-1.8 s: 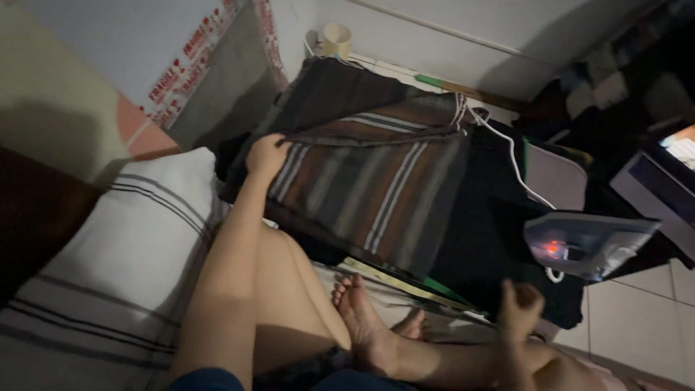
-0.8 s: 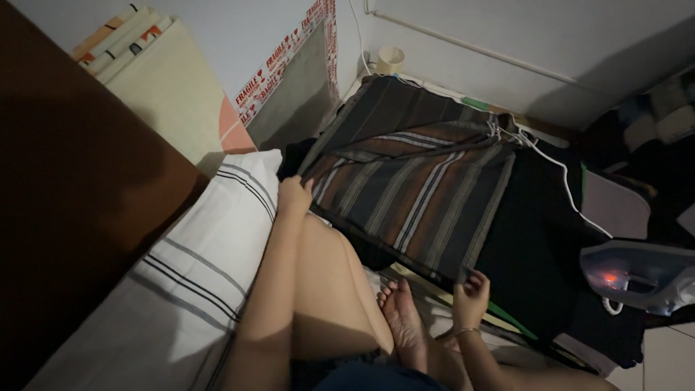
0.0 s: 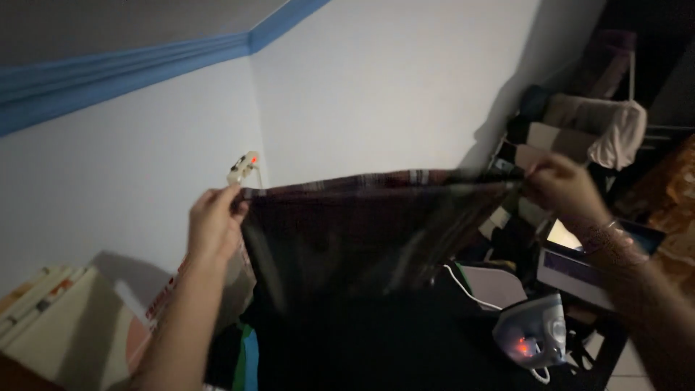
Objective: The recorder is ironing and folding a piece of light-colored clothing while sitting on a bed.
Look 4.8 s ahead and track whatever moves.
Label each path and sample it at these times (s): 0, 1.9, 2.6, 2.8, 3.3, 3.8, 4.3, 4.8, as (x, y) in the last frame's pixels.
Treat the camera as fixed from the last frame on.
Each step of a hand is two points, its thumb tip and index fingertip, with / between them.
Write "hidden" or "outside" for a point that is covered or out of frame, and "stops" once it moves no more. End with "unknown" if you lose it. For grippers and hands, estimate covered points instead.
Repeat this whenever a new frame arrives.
brown and grey striped cloth: (364, 239) (410, 250) (380, 258) (380, 306) (381, 291) (383, 326) (382, 324) (379, 335)
left hand: (235, 190)/(232, 192) (270, 148)/(266, 162) (284, 315)/(288, 308) (301, 375)/(304, 371) (289, 346)/(295, 337) (308, 383)/(285, 382) (298, 365)/(285, 369) (302, 388)/(274, 390)

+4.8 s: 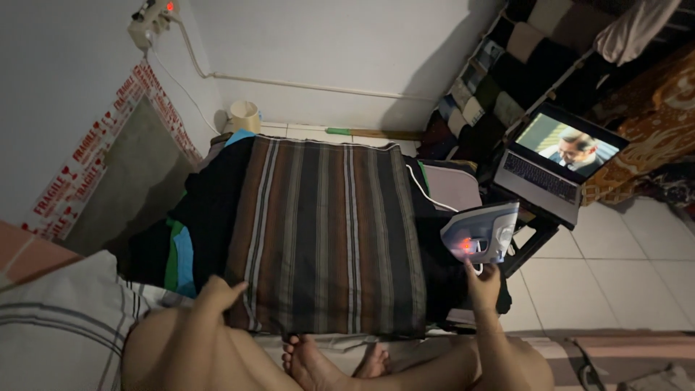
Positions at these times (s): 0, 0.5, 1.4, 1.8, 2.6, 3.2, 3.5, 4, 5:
blue and white electric iron: (481, 234) (432, 218) (367, 129) (364, 132) (367, 200) (320, 269) (349, 229) (215, 192) (225, 137)
left hand: (247, 281)/(220, 282) (252, 262)/(235, 273) (254, 224)/(257, 242) (255, 220)/(259, 242) (256, 244)/(248, 258) (252, 274)/(238, 285) (258, 283)/(244, 287) (252, 256)/(245, 261) (263, 255)/(257, 268)
right hand: (466, 261)/(484, 262) (454, 212)/(463, 228) (408, 163)/(406, 151) (401, 139)/(411, 159) (419, 226)/(424, 220) (397, 282)/(415, 290) (398, 217)/(403, 214) (368, 267)/(381, 269) (359, 218)/(363, 220)

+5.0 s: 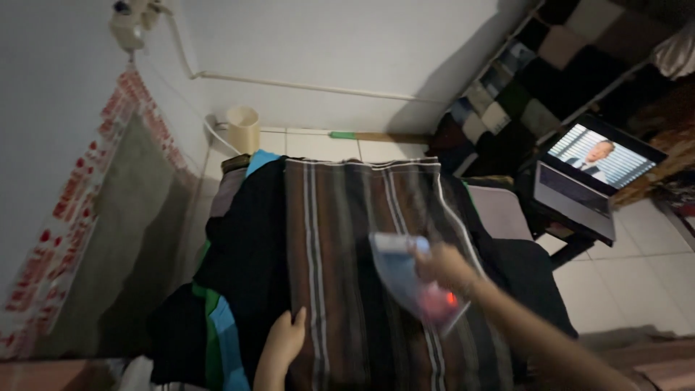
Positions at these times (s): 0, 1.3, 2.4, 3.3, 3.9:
blue and white electric iron: (415, 280) (329, 277) (444, 329) (453, 351) (428, 355)
left hand: (303, 307)/(293, 319) (304, 363)/(295, 351) (308, 383)/(288, 364) (283, 385)/(283, 381) (290, 377)/(295, 375)
right hand: (415, 258)/(416, 259) (326, 259)/(333, 251) (442, 333)/(462, 318) (443, 360)/(462, 343) (417, 389)/(433, 361)

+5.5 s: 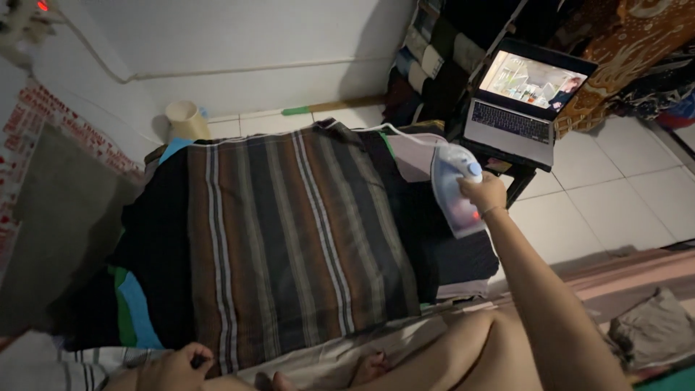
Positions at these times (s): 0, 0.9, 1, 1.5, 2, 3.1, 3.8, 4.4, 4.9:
brown and grey striped cloth: (295, 239) (295, 239) (295, 239) (293, 249) (262, 255) (245, 191) (290, 263) (299, 263) (301, 267)
blue and white electric iron: (456, 187) (432, 156) (432, 158) (421, 160) stops
left hand: (212, 364)/(209, 359) (231, 340)/(201, 315) (232, 339)/(214, 315) (220, 348)/(220, 327) (167, 302)/(178, 287) outside (187, 326)/(185, 301) (217, 339)/(188, 321) (206, 345)/(181, 322)
right hand: (455, 182)/(465, 191) (429, 173)/(431, 179) (429, 175)/(430, 181) (407, 277)/(419, 277) (398, 247)/(390, 251) (394, 26)/(390, 33) (398, 259)/(397, 258) (407, 279)/(412, 276) (410, 288)/(417, 281)

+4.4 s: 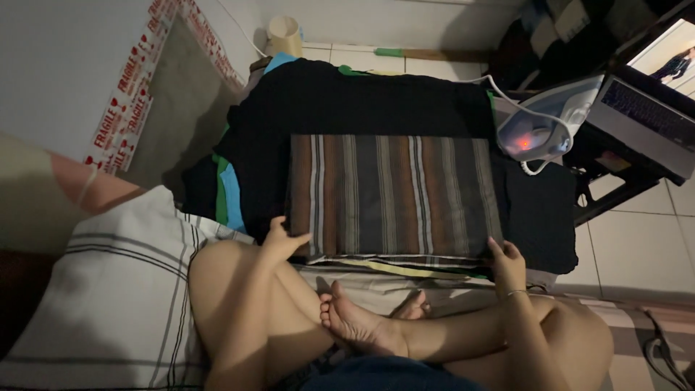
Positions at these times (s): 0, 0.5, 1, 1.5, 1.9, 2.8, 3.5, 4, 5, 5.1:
brown and grey striped cloth: (393, 195) (390, 200) (388, 203) (389, 208) (391, 200) (375, 182) stops
blue and white electric iron: (546, 123) (546, 123) (546, 123) (546, 123) (545, 131) (496, 184) (428, 173) (445, 193) (480, 180) (481, 167)
left hand: (306, 237)/(284, 216) (298, 239)/(281, 214) (305, 177)/(287, 175) (297, 137)/(301, 142) (311, 152)/(294, 145) (304, 190)/(289, 193) (290, 185)/(284, 192) (291, 183)/(286, 192) (293, 191)/(286, 197) (294, 195)/(284, 194)
right hand: (494, 240)/(496, 240) (488, 250)/(494, 247) (476, 185)/(488, 195) (483, 151)/(485, 157) (509, 159)/(518, 165) (499, 171)/(513, 181) (426, 145)/(442, 168) (451, 177)/(470, 194) (491, 165)/(498, 161) (490, 144)/(499, 152)

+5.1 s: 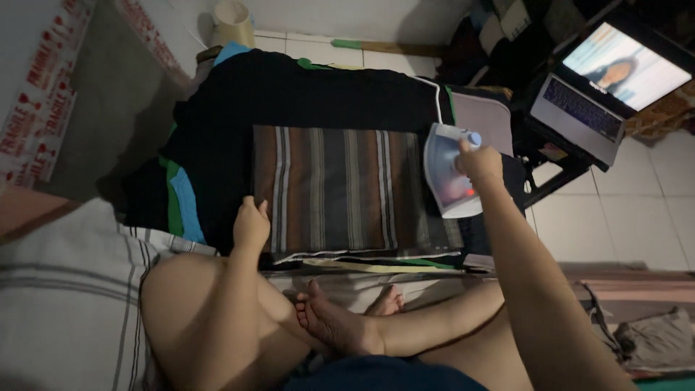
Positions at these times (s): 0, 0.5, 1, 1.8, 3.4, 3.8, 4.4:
blue and white electric iron: (452, 169) (384, 216) (356, 168) (295, 153) (292, 197) (388, 194) (475, 180)
left hand: (264, 202)/(252, 201) (264, 206)/(254, 206) (267, 210)/(257, 218) (265, 218)/(250, 221) unknown
right hand: (460, 147)/(467, 155) (385, 200)/(402, 210) (353, 148)/(362, 152) (284, 125)/(295, 134) (260, 187)/(274, 194) (379, 186)/(393, 187) (481, 150)/(492, 167)

